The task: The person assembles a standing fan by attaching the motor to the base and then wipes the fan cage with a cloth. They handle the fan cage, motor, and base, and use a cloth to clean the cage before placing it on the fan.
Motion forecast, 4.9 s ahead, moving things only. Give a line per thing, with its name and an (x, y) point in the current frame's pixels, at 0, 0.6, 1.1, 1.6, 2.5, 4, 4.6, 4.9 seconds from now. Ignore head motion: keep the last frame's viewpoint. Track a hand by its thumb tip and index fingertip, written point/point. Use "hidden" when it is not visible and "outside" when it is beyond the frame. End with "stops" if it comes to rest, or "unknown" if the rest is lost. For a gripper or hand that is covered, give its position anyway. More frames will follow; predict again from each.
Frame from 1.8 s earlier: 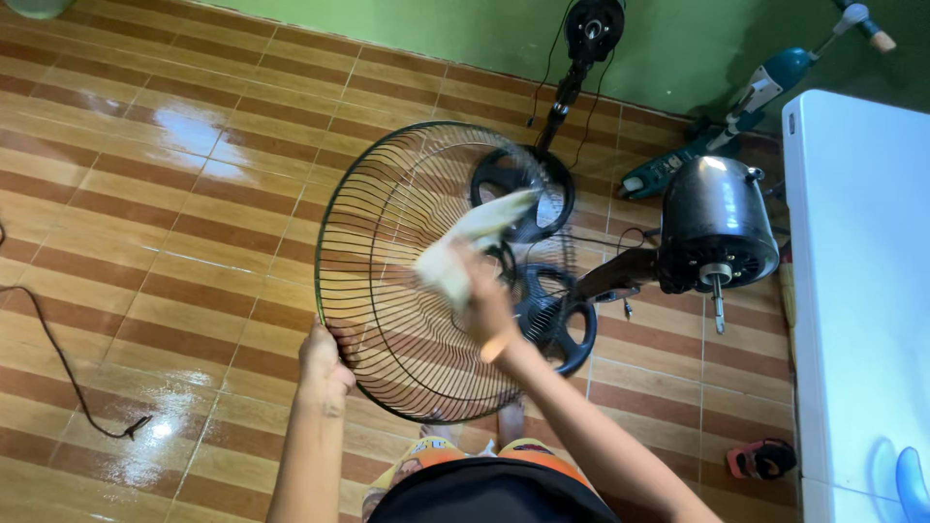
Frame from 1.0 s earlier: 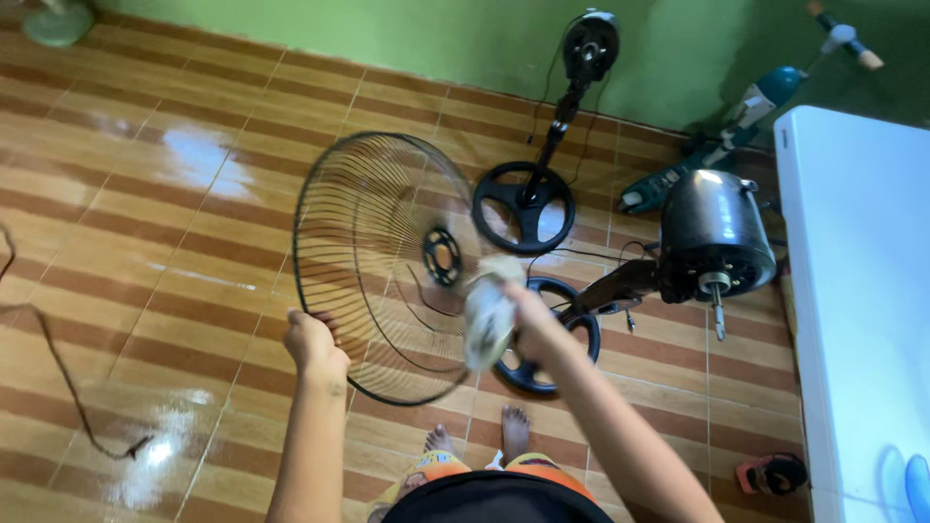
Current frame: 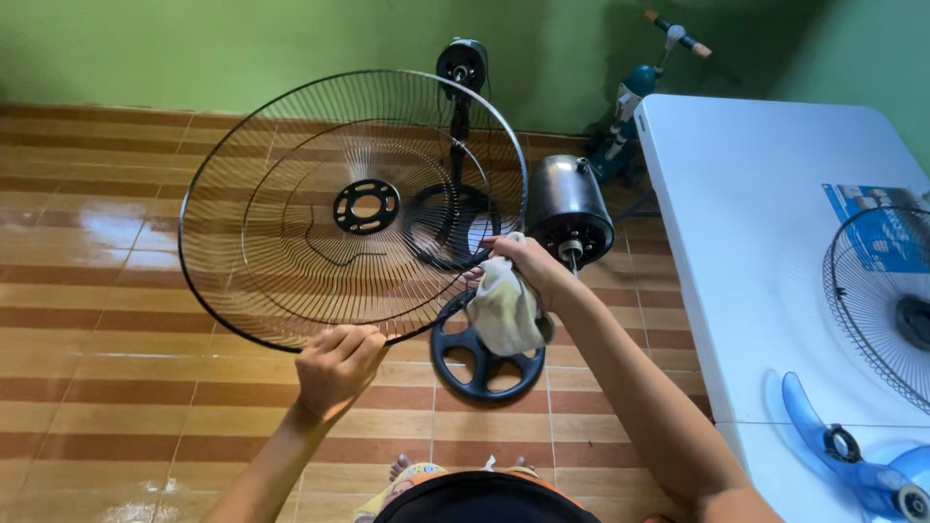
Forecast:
black wire rear fan cage: (356, 208) (429, 127) (570, 222) (567, 255) (568, 243) (560, 246) (561, 254) (566, 261)
off-white cleaning cloth: (506, 307) (541, 403) (767, 308) (743, 348) (716, 333) (705, 337) (705, 348) (703, 363)
left hand: (389, 340)/(379, 344) (368, 312)/(316, 256) (389, 267)/(394, 207) (416, 246)/(430, 202) (435, 219)/(451, 187) (446, 196)/(467, 172) (443, 216)/(456, 183) (448, 235)/(454, 198)
right hand: (492, 245)/(480, 242) (506, 366)/(496, 348) (821, 228)/(890, 198) (794, 284)/(796, 276) (772, 282)/(771, 277) (751, 281)/(754, 276) (750, 297)/(750, 288) (746, 315)/(749, 304)

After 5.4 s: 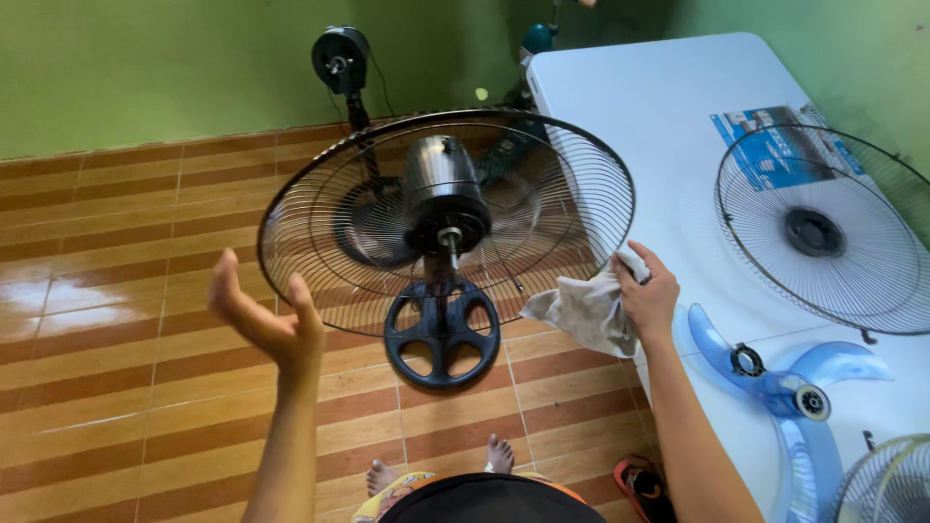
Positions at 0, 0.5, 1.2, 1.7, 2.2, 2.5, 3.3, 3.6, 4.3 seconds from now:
black wire rear fan cage: (448, 222) (424, 240) stops
off-white cleaning cloth: (587, 309) (629, 366) (682, 504) (758, 461) (707, 386) (665, 368) (650, 385) (660, 415) (644, 349)
black plastic lock nut ring: (747, 360) (747, 360) (790, 379) (776, 389) (712, 389) (711, 388) (696, 371) hidden hidden
left hand: (297, 271)/(243, 255) (659, 372)/(633, 330) (788, 397)/(810, 361) (781, 385)/(784, 396) (716, 389)/(730, 397) (708, 390)/(717, 390) (703, 393)/(693, 372) (715, 390)/(699, 380) (686, 359)/(684, 358)
right hand: (614, 259)/(628, 245) (727, 331)/(687, 326) (791, 488)/(778, 480) (855, 457)/(855, 441) (795, 382)/(789, 368) (752, 357)/(745, 353) (723, 415)/(719, 386) (732, 409)/(730, 393) (723, 362)/(735, 341)

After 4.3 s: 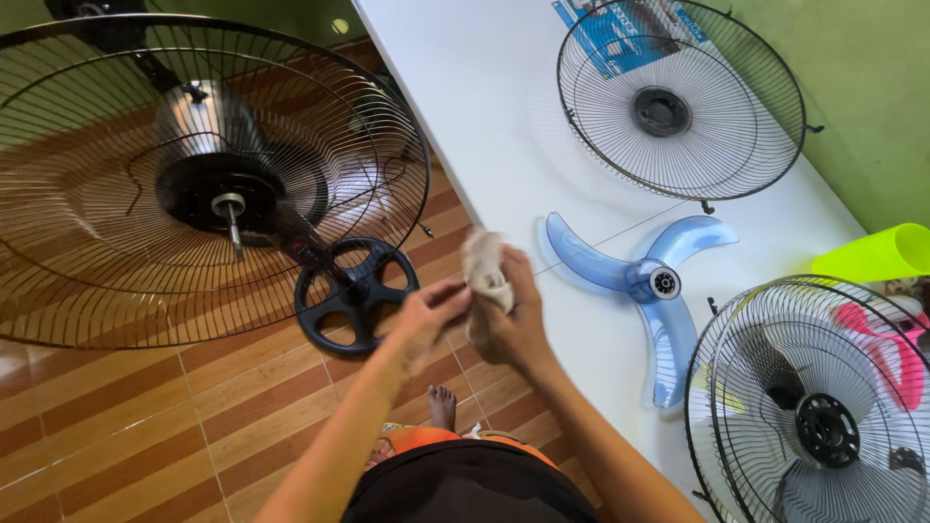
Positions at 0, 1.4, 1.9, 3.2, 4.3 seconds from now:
off-white cleaning cloth: (487, 276) (581, 290) stops
black plastic lock nut ring: hidden (326, 287) (198, 262) (107, 247) (124, 227)
left hand: (461, 289)/(475, 285) (314, 289)/(331, 282) (202, 269)/(205, 246) (116, 253)/(122, 230) (137, 232)/(138, 208)
right hand: (495, 283)/(505, 258) (600, 240)/(626, 221) (559, 212)/(592, 176) (219, 201)/(250, 119) (140, 256)/(154, 205)

